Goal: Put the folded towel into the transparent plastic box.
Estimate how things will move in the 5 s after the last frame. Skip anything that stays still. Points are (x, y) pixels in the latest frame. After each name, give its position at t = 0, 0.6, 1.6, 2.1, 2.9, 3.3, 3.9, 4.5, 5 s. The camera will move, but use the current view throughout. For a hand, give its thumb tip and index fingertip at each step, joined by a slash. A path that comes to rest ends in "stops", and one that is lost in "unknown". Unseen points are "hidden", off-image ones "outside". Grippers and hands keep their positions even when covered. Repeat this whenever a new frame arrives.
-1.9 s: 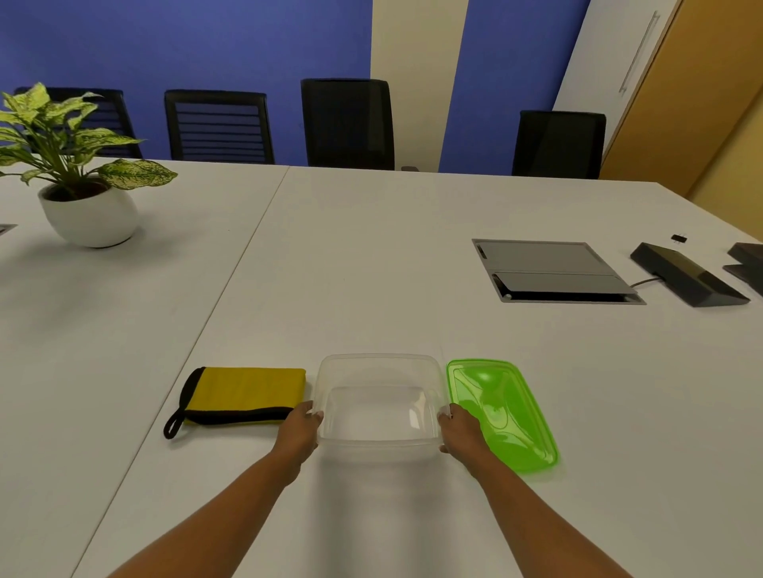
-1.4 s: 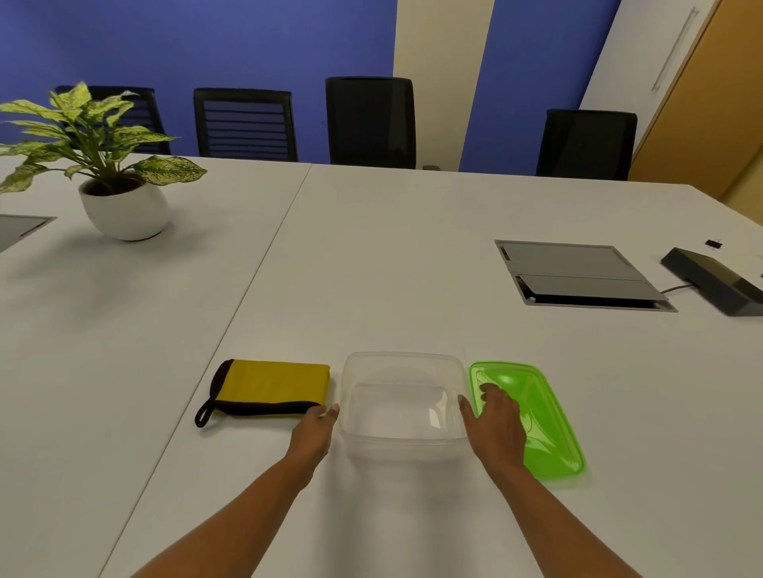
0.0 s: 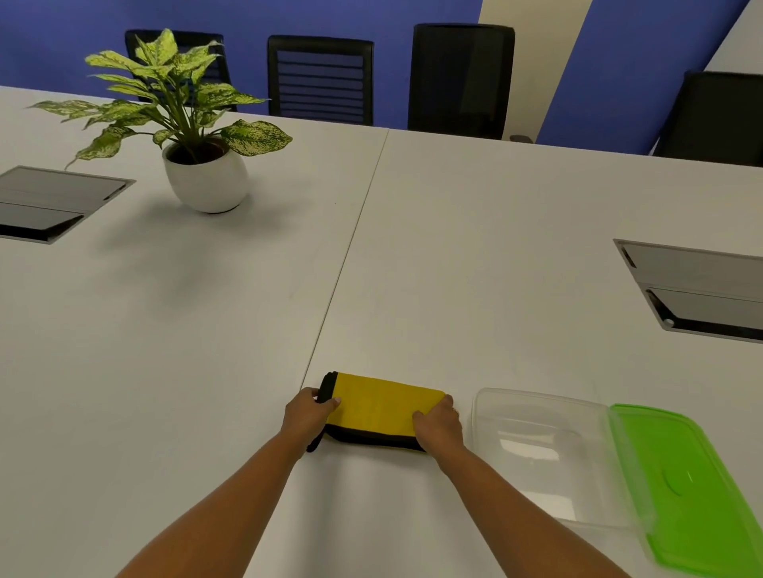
folded yellow towel with black trim: (381, 410) (367, 414) (548, 426) (547, 442) (507, 450) (507, 454) (496, 446) stops
left hand: (338, 396)/(318, 392) (324, 402)/(307, 404) (497, 413)/(476, 405) (499, 429)/(471, 411) (462, 459)/(440, 410) (482, 456)/(471, 413) (506, 463)/(481, 418) (503, 470)/(479, 421) (506, 469)/(479, 419)
right hand: (418, 411)/(448, 395) (416, 409)/(420, 414) (620, 433)/(620, 418) (621, 460)/(615, 435) (563, 466)/(573, 438) (568, 465)/(547, 451) (503, 463)/(516, 422) (498, 471)/(511, 424) (494, 473)/(510, 423)

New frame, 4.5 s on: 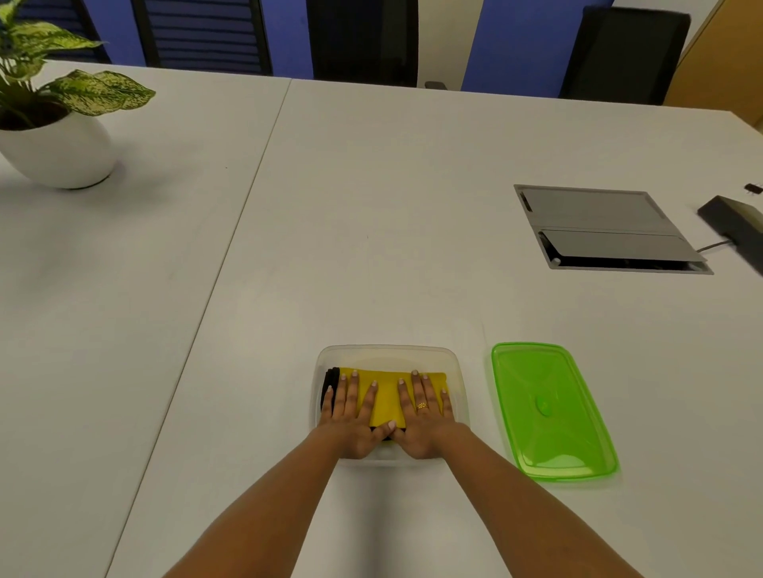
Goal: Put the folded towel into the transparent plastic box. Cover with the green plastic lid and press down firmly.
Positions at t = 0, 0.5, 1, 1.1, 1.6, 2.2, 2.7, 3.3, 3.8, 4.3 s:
green plastic lid: (551, 409) (551, 409) (551, 409) (551, 409) (551, 409) (552, 409) (538, 400) (416, 330) (397, 334) (393, 359)
left hand: (390, 421)/(371, 378) (391, 420)/(370, 377) (385, 398)/(370, 367) (378, 396)/(367, 369) (343, 389)/(308, 351) (337, 390)/(308, 356) (331, 389)/(308, 356) (337, 347)/(313, 296) (321, 334)/(327, 332) (326, 353)/(324, 341)
right hand: (385, 423)/(402, 376) (382, 425)/(400, 376) (384, 430)/(400, 370) (389, 431)/(400, 375) (475, 371)/(469, 363) (500, 420)/(510, 414) (488, 414)/(493, 408) (457, 350)/(448, 333) (478, 318)/(491, 279) (461, 374)/(466, 357)

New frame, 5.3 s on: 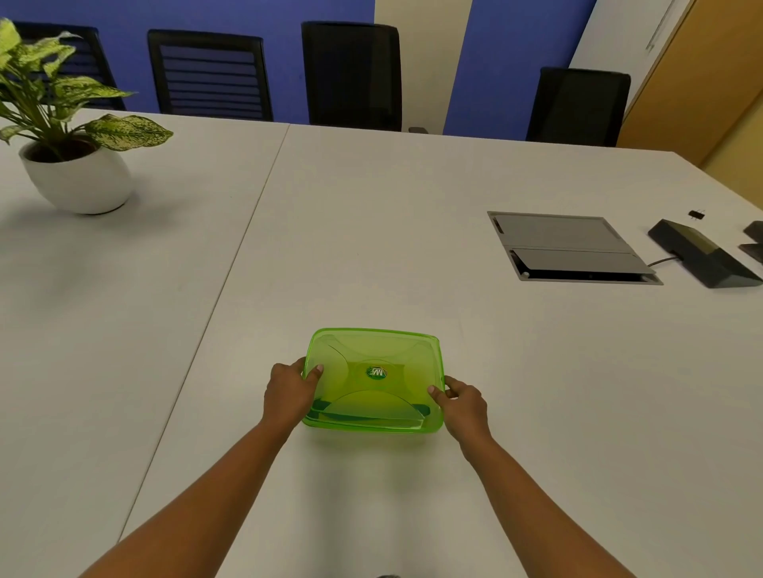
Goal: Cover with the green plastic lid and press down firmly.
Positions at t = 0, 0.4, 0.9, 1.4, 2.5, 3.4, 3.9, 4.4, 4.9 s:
transparent plastic box: (373, 396) (373, 396) (374, 393) (373, 395) (370, 395) (373, 383) (373, 380) (373, 374) (373, 371)
left hand: (317, 363)/(309, 363) (307, 367)/(307, 365) (310, 364)/(304, 363) (302, 364)/(305, 388) (297, 378)/(295, 406) (311, 337)/(307, 352) stops
right hand: (430, 386)/(444, 378) (435, 380)/(442, 376) (434, 379)/(431, 417) (436, 381)/(435, 425) (433, 380)/(443, 421) (435, 341)/(426, 371) (435, 341)/(425, 369) (430, 326)/(426, 355) (422, 328)/(422, 362)

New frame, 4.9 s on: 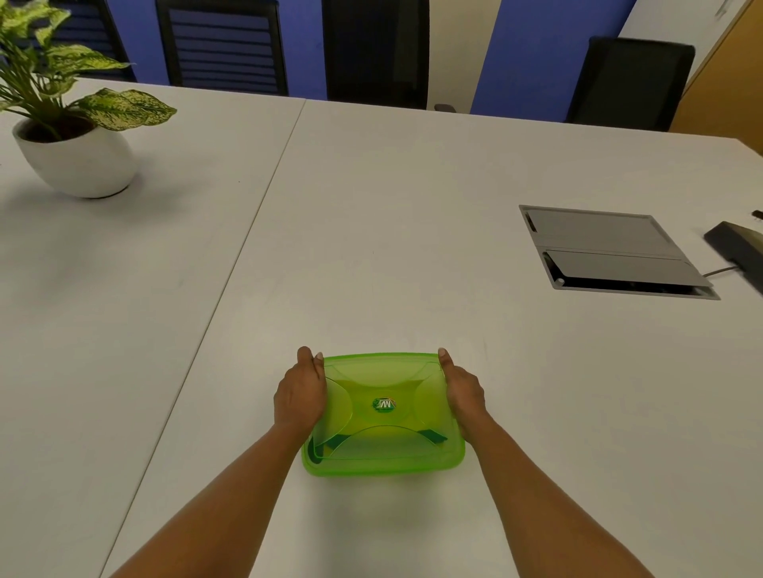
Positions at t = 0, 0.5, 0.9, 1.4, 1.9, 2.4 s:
green plastic lid: (384, 411) (383, 412) (383, 411) (379, 401) (374, 388) (375, 384)
left hand: (314, 353)/(309, 370) (313, 354)/(311, 368) (381, 383)/(366, 349) (378, 374)/(362, 336) (372, 377)/(358, 340) (367, 377)/(350, 341)
right hand: (442, 349)/(440, 384) (443, 351)/(443, 389) (443, 351)/(453, 390) (410, 380)/(417, 373) (378, 378)/(392, 345) (376, 374)/(391, 339)

